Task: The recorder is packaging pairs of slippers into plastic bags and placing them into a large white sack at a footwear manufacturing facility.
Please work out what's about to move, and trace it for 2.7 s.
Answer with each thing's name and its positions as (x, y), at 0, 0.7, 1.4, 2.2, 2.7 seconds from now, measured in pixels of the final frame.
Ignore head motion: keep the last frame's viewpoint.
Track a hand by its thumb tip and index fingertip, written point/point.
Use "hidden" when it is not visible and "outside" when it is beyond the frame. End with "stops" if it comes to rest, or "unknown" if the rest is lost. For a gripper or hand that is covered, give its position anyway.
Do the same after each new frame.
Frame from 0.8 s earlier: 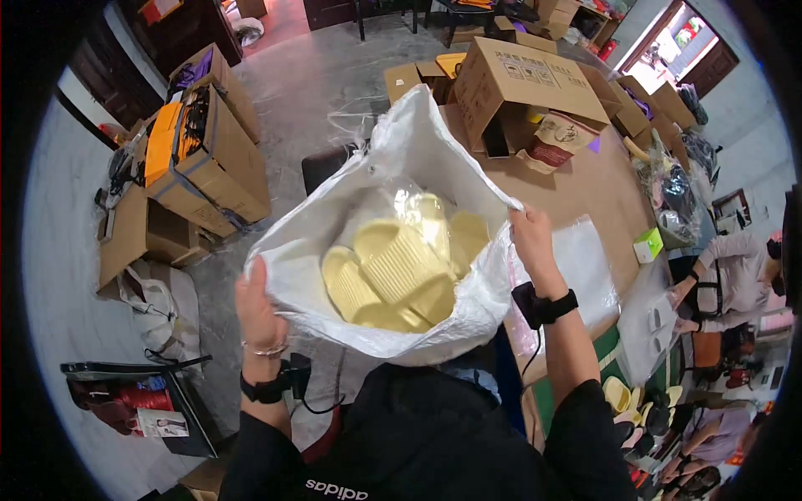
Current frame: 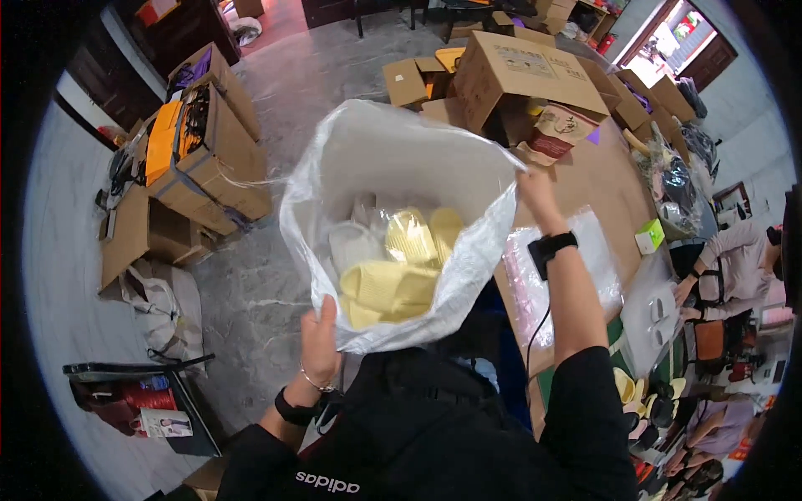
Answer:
large white woven sack: (399, 228) (393, 205) (393, 205) (393, 205) hidden
pair of black slippers: hidden (621, 438) (608, 433) (595, 394) (602, 394)
left hand: (318, 298)/(338, 294) (529, 366)/(543, 339) (522, 310)/(543, 300) (552, 316)/(551, 316) (543, 326)/(559, 312)
right hand: (517, 165)/(517, 178) (567, 375)/(585, 373) (590, 442)/(597, 453) (572, 411)/(573, 413) (570, 397)/(572, 398)

